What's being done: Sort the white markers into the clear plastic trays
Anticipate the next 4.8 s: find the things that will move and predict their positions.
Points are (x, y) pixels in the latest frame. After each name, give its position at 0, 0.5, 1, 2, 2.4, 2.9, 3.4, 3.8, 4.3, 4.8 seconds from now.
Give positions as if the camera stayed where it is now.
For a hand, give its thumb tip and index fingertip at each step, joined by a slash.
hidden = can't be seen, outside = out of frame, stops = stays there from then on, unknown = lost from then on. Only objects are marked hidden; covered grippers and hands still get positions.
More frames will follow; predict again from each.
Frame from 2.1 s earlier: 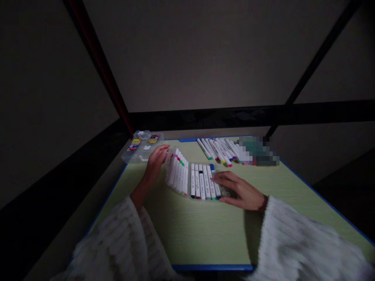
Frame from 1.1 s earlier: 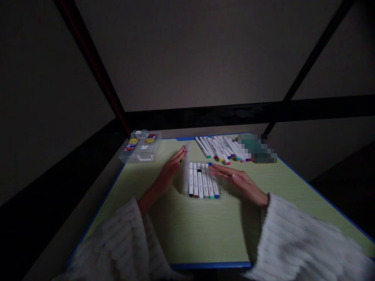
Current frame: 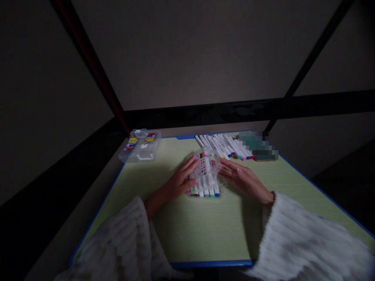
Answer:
left hand: (198, 182)/(200, 160) (200, 184)/(203, 164) (204, 187)/(206, 168) (203, 188)/(206, 169) (199, 184)/(204, 167) (206, 200)/(205, 164) (198, 191)/(204, 164) (197, 192)/(206, 165) (198, 185)/(205, 165) (202, 189)/(208, 172)
right hand: (235, 169)/(218, 159) (229, 163)/(222, 162) (225, 171)/(224, 175) (224, 175)/(224, 178) (229, 170)/(224, 166) (226, 174)/(219, 161) (227, 177)/(219, 161) (224, 174)/(217, 163) (221, 172)/(217, 159) (237, 167)/(222, 157)

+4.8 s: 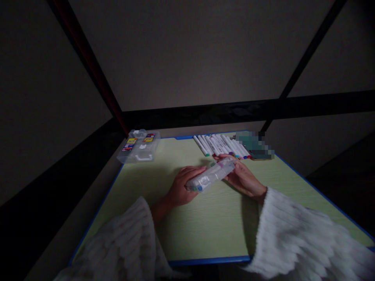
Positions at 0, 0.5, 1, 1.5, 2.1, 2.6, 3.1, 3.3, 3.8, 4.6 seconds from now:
left hand: (201, 188)/(206, 171) (192, 172)/(195, 164) (193, 172)/(194, 164) (194, 172)/(195, 164) (194, 172)/(196, 164) (194, 172)/(196, 165) (191, 175)/(195, 163) (201, 183)/(198, 164) (193, 173)/(200, 167) (192, 168)/(198, 171)
right hand: (234, 165)/(220, 156) (227, 177)/(221, 163) (230, 175)/(221, 164) (227, 170)/(222, 167) (227, 170)/(223, 167) (228, 180)/(220, 156) (226, 182)/(220, 165) (228, 181)/(222, 165) stops

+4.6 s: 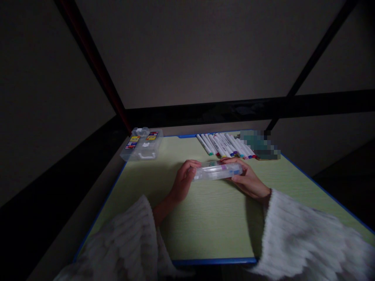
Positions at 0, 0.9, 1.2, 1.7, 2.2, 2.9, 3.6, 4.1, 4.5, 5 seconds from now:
flat clear case of white markers: (216, 170) (217, 170) (216, 170) (215, 170) (216, 170) (218, 171) (216, 171) (217, 172) (215, 167) (206, 166)
left hand: (195, 168)/(201, 170) (195, 174)/(202, 168) (196, 169)/(201, 170) (194, 170)/(200, 170) (197, 173)/(201, 167) (206, 181)/(203, 169) (206, 180)/(203, 167) (208, 182)/(205, 168) (204, 175)/(200, 165) (191, 161)/(189, 161)
right hand: (231, 178)/(225, 164) (232, 177)/(226, 163) (231, 177)/(225, 163) (229, 178)/(225, 164) (233, 176)/(226, 163) (235, 178)/(228, 165) (229, 176)/(227, 166) (228, 179)/(226, 170) (225, 179)/(228, 155) (221, 173)/(217, 162)

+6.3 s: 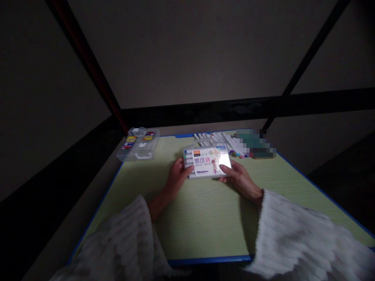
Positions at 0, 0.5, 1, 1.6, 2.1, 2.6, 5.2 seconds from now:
flat clear case of white markers: (207, 161) (204, 164) (202, 166) (200, 168) (200, 168) (201, 170) (121, 184)
left hand: (195, 166)/(191, 160) (192, 168)/(188, 159) (184, 165)/(187, 165) (180, 166)/(183, 167) (188, 171)/(184, 168) (177, 164)/(178, 166) (198, 181)/(199, 170)
right hand: (220, 166)/(217, 165) (214, 180)/(220, 151) (214, 181)/(217, 155) (213, 182)/(214, 159) (213, 181)/(214, 160) (213, 180)/(213, 159) (167, 172)/(163, 182)

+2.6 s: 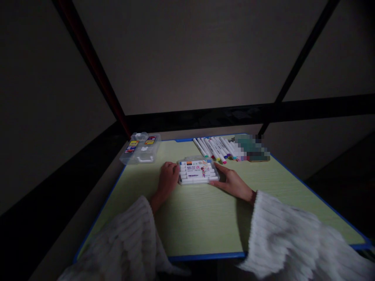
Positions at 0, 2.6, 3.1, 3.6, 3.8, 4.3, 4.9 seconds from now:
flat clear case of white markers: (199, 172) (129, 183) (126, 183) stops
left hand: (177, 167)/(178, 168) (196, 182)/(197, 172) (196, 183)/(197, 181) (177, 169)/(179, 169) (169, 162)/(169, 157) (157, 152)/(147, 144) (160, 154)/(153, 147)
right hand: (211, 182)/(211, 162) (168, 174)/(165, 183) unknown

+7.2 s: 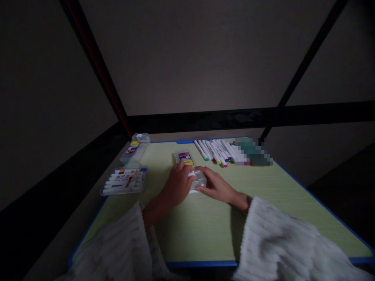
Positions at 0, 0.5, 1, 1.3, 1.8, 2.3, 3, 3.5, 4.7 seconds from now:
clear plastic box with white handle: (189, 171) (188, 173) (188, 173) (187, 173) (188, 173) (186, 173) (185, 173) (184, 175) (180, 162)
left hand: (193, 177)/(194, 175) (188, 167)/(191, 169) (187, 168)/(189, 166) (187, 168)/(189, 166) (187, 167)/(189, 166) (184, 165)/(185, 165) (181, 161)/(182, 162) (180, 161)/(181, 159) (179, 173)/(171, 153)
right hand: (197, 190)/(194, 170) (195, 193)/(193, 172) (197, 189)/(193, 169) (198, 189)/(193, 170) (198, 190)/(192, 171) (198, 192)/(191, 179) (197, 203)/(193, 195) (196, 207)/(195, 203) (198, 189)/(194, 187)

